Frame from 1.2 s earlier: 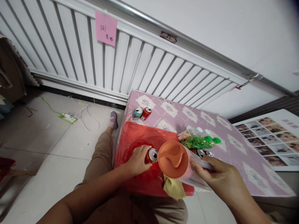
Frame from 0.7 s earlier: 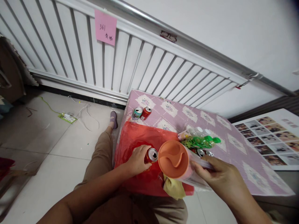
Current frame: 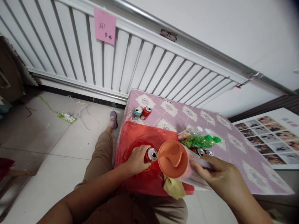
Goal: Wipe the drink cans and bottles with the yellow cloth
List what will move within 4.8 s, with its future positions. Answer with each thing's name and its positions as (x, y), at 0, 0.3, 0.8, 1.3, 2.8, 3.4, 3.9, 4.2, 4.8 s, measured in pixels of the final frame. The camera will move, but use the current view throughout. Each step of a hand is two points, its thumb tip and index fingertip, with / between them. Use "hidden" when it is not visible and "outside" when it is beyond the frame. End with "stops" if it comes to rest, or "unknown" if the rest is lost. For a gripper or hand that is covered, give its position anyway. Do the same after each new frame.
right hand: (191, 160)/(201, 169) (190, 162)/(199, 169) (189, 161)/(199, 168) (189, 162)/(200, 170) (188, 160)/(196, 166) (188, 159)/(194, 165) (186, 159)/(192, 164) stops

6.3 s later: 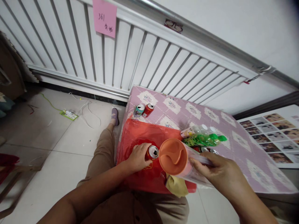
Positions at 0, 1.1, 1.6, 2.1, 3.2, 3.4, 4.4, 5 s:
clear pitcher with orange lid: (184, 162) (183, 162) (183, 162) (183, 162) (181, 162) (181, 162) (190, 160) (187, 133)
right hand: (191, 157)/(198, 164) (189, 157)/(198, 164) (188, 157)/(198, 164) (188, 157)/(196, 163) (187, 158)/(194, 164) (188, 158)/(192, 162) (208, 152)/(206, 157) (205, 139)/(198, 144)

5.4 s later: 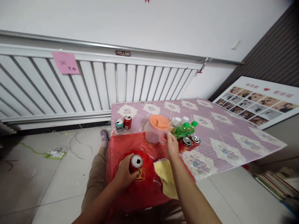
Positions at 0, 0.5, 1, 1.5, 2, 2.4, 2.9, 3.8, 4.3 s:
yellow cloth: (166, 178) (162, 173) (189, 182) (148, 155) (143, 156) (144, 174) (138, 164) (144, 180) (145, 180)
right hand: (168, 133)/(165, 135) (163, 176)/(164, 163) (188, 174)/(189, 169) (152, 158)/(146, 145) (146, 165)/(137, 160) (151, 180)/(141, 166) (143, 174)/(134, 170) (147, 178)/(142, 164) (147, 176)/(142, 163)

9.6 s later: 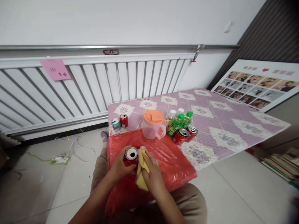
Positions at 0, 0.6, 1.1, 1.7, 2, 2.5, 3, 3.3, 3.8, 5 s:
yellow cloth: (143, 168) (142, 180) (145, 171) (142, 166) (144, 169) (141, 166) (146, 177) (145, 174) (145, 167) (140, 176)
left hand: (134, 165)/(131, 147) (132, 164)/(128, 144) (131, 162)/(125, 144) (135, 167)/(131, 149) (132, 170)/(130, 150) (133, 168)/(130, 149) (130, 170)/(130, 148) (132, 168)/(127, 142) (131, 163)/(126, 148) (135, 164)/(127, 146)
right hand: (145, 168)/(140, 153) (142, 168)/(140, 158) (147, 167)/(144, 155) (138, 169)/(145, 148) (142, 169)/(143, 153) (141, 170)/(141, 152) (145, 163)/(140, 155) (146, 162)/(144, 152) (144, 163)/(148, 152) (138, 167)/(142, 156)

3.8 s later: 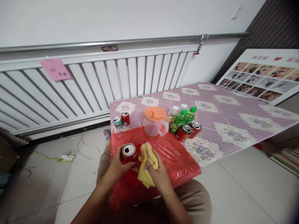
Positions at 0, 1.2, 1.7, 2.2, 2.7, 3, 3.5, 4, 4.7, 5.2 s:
yellow cloth: (148, 165) (143, 174) (149, 163) (145, 169) (141, 175) (148, 165) (144, 166) (142, 177) (141, 164) (146, 177)
right hand: (147, 161)/(151, 149) (141, 165)/(144, 154) (149, 160)/(153, 148) (144, 162)/(146, 150) (141, 164)/(143, 154) (148, 160)/(151, 150) (142, 163)/(144, 149) (141, 164)/(141, 155) (141, 166)/(142, 149) (146, 163)/(143, 152)

